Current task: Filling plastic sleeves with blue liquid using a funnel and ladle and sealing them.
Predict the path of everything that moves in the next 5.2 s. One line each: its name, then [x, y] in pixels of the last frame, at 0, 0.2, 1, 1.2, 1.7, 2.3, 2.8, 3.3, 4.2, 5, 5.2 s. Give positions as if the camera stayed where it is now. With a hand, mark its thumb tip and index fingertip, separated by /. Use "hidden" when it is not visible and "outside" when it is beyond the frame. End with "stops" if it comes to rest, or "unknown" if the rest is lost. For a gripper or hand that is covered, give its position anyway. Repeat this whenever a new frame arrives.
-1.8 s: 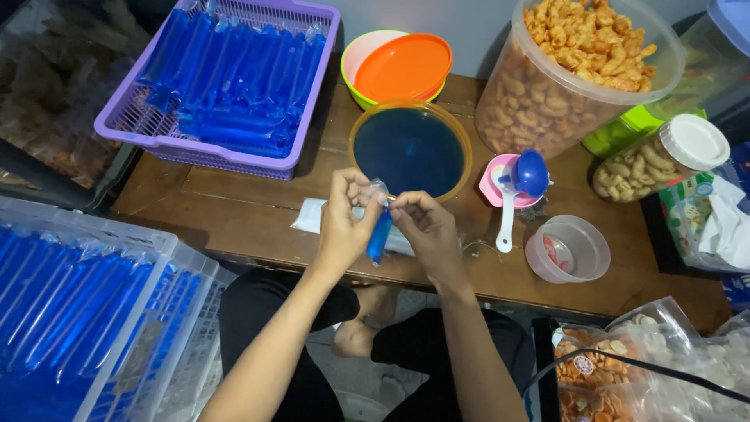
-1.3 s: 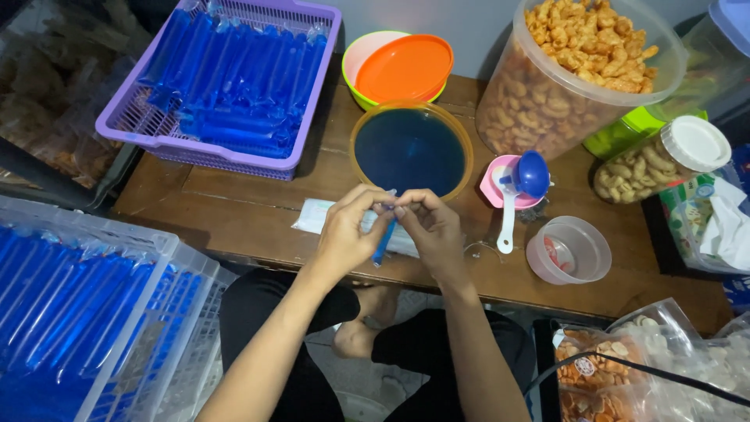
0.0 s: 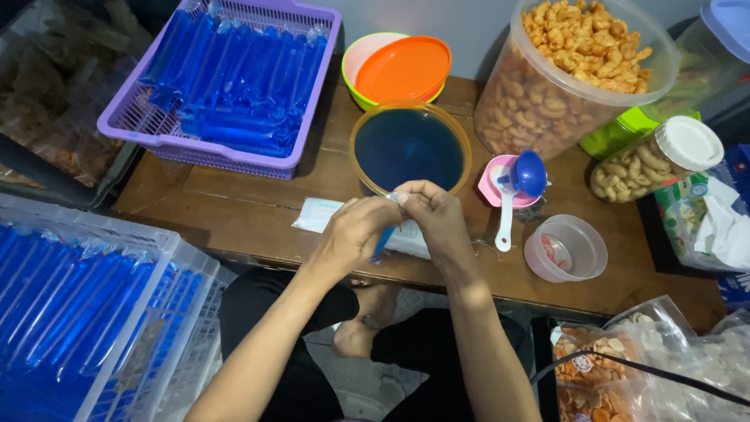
left hand: [387, 214]/[405, 219] [389, 204]/[401, 207] [383, 206]/[394, 206] [382, 204]/[389, 200] [384, 202]/[389, 196] [382, 199]/[386, 194] [382, 199]/[393, 200] [384, 199]/[390, 194] [385, 198]/[391, 196] stops
right hand: [399, 199]/[395, 191] [399, 201]/[402, 185] [385, 206]/[400, 202] [410, 197]/[404, 188] [389, 205]/[388, 196] [387, 208]/[388, 206] [388, 206]/[388, 197] [389, 204]/[388, 197] [389, 205]/[390, 196] [391, 202]/[392, 200] [392, 204]/[393, 203]

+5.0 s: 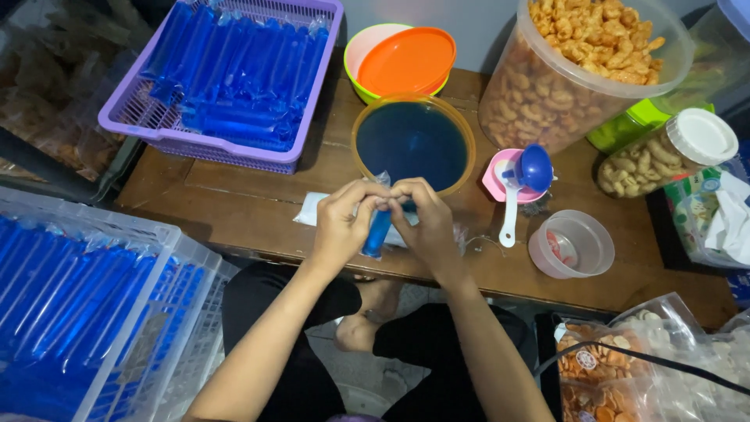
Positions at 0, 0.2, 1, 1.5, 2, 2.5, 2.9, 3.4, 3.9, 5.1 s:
left hand: [381, 193]/[394, 195] [382, 195]/[393, 196] [382, 197]/[389, 200] [382, 202]/[390, 199] [382, 203]/[388, 204] [385, 206]/[389, 206] [383, 205]/[383, 206] [385, 207]/[389, 209] [377, 195]/[380, 195] [382, 207]/[386, 211]
right hand: [392, 199]/[392, 196] [393, 200]/[393, 199] [394, 199]/[396, 203] [391, 207]/[395, 194] [390, 206]/[394, 189] [394, 204]/[396, 194] [394, 201]/[399, 192] [395, 200]/[400, 187] [385, 204]/[391, 186] [393, 194]/[407, 179]

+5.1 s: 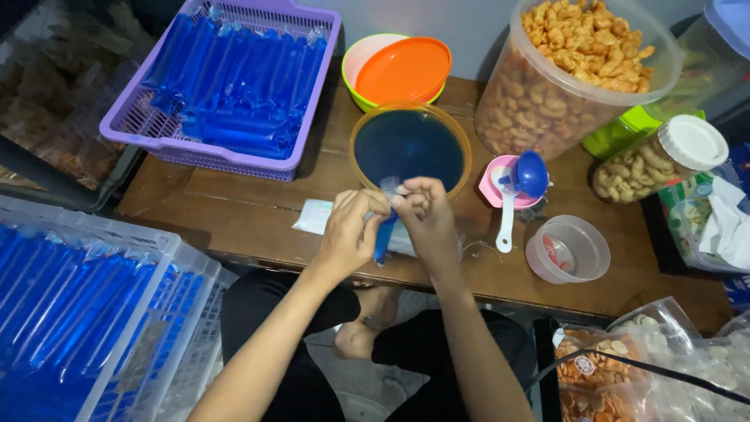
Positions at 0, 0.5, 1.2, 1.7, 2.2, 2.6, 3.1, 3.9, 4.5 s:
left hand: [382, 212]/[385, 216] [385, 208]/[385, 208] [398, 215]/[404, 208] [399, 212]/[403, 208] [390, 210]/[400, 215] [392, 215]/[405, 224] [393, 206]/[392, 197] stops
right hand: [393, 199]/[406, 184] [389, 216]/[394, 206] [402, 210]/[401, 207] [406, 207]/[406, 202] [400, 202]/[400, 200] [398, 203]/[398, 197] [401, 206]/[405, 205] [404, 209]/[402, 196] [400, 208]/[401, 195]

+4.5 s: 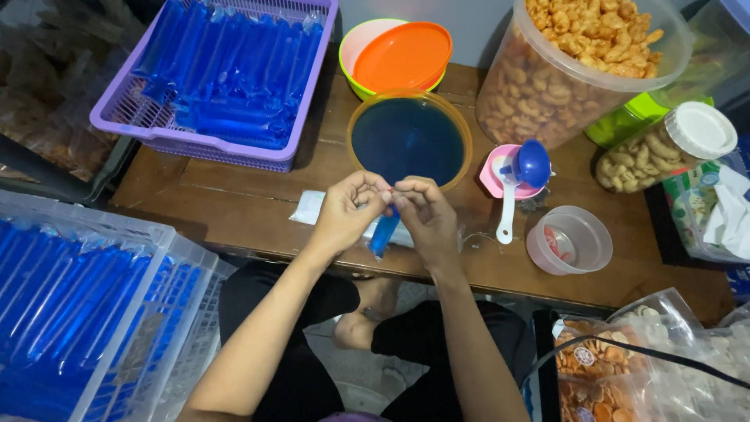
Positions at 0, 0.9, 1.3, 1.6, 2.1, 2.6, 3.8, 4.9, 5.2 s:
left hand: [392, 195]/[392, 189] [388, 193]/[389, 187] [390, 194]/[391, 188] [389, 196]/[391, 192] [390, 200]/[396, 196] [392, 201]/[403, 196] [391, 202]/[390, 199] [346, 187]/[351, 186] [358, 188]/[359, 189]
right hand: [398, 199]/[400, 186] [397, 201]/[392, 199] [393, 203]/[396, 200] [392, 202]/[399, 199] [393, 202]/[395, 199] [400, 200]/[401, 200] [403, 202]/[415, 209] [409, 209]/[418, 196] [398, 208]/[393, 199]

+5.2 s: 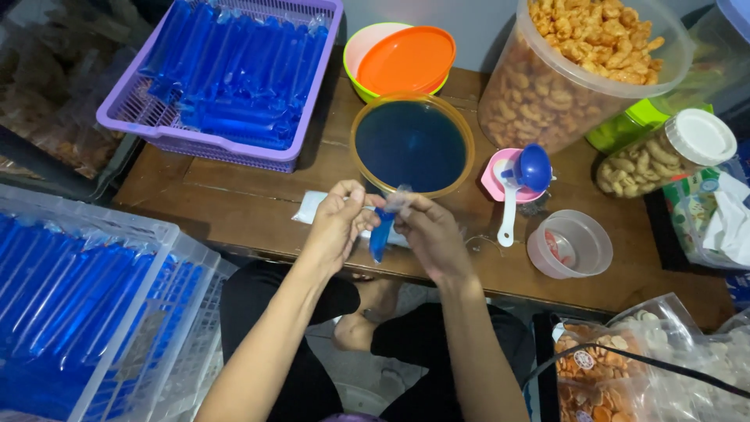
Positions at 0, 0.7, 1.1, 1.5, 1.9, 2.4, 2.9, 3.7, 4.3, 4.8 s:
plastic sleeve filled with blue liquid: [382, 229] [382, 245] [380, 239] [382, 239] [381, 241] [379, 239] [380, 239] [382, 236] [386, 237] [388, 236]
left hand: [360, 189]/[361, 190] [397, 224]/[400, 215] [390, 211]/[390, 203] [390, 212]/[391, 206] [391, 214]/[393, 208] [387, 208]/[387, 202] [391, 210]/[391, 204] [389, 211]/[398, 213] stops
right hand: [399, 209]/[394, 200] [394, 215]/[395, 203] [386, 230]/[391, 215] [393, 214]/[394, 198] [395, 213]/[394, 211] [394, 218]/[400, 217] [399, 210]/[400, 209] [398, 215]/[405, 212] stops

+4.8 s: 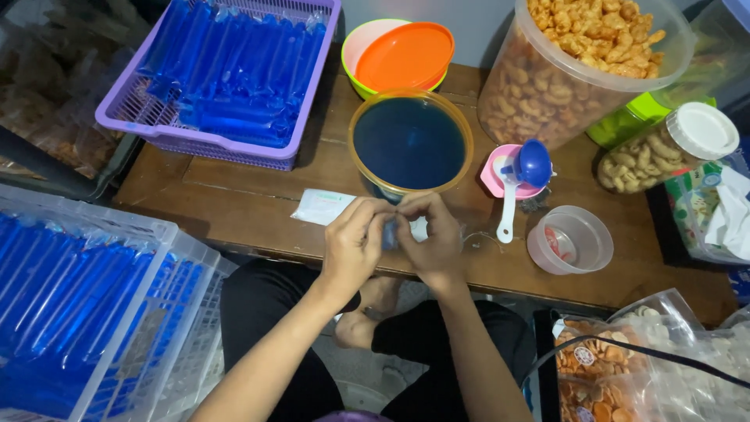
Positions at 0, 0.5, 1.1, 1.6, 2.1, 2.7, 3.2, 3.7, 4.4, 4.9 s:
plastic sleeve filled with blue liquid: [388, 234] [393, 235] [397, 233] [381, 229] [375, 226] [329, 209] [293, 120] [323, 124] [283, 141] [283, 141]
left hand: [384, 209]/[398, 213] [384, 215]/[394, 216] [390, 216]/[390, 216] [348, 204]/[351, 203] [376, 221]/[371, 206] [353, 220]/[341, 202] [307, 137]/[284, 125] [300, 144]/[300, 127] [322, 176]/[322, 160] [403, 248]/[410, 234]
right hand: [400, 216]/[404, 211] [398, 219]/[406, 207] [411, 213]/[428, 210] [431, 220]/[447, 218] [386, 233]/[395, 209] [356, 230]/[356, 206] [335, 146]/[331, 122] [352, 150]/[356, 140] [386, 190]/[385, 184] [472, 246]/[475, 237]

